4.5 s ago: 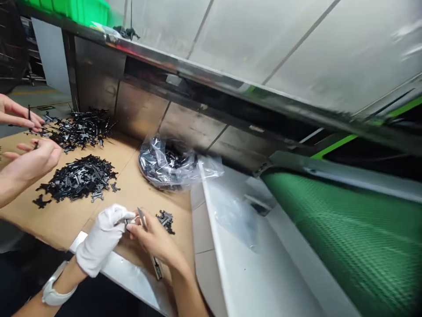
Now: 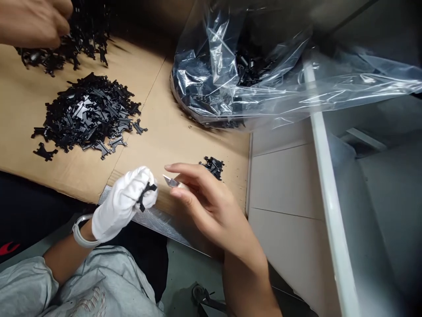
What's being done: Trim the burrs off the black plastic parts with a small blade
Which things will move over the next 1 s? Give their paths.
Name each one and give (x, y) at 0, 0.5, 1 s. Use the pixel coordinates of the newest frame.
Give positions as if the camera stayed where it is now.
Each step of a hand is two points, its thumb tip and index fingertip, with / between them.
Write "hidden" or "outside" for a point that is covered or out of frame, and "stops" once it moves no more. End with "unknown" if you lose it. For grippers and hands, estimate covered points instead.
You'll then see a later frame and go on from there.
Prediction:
small metal utility knife: (175, 184) (162, 207) (168, 195)
left hand: (145, 173)/(148, 197) (143, 168)/(143, 191) (146, 168)/(144, 189)
right hand: (168, 189)/(158, 177) (159, 209)/(151, 197) (164, 199)/(158, 191)

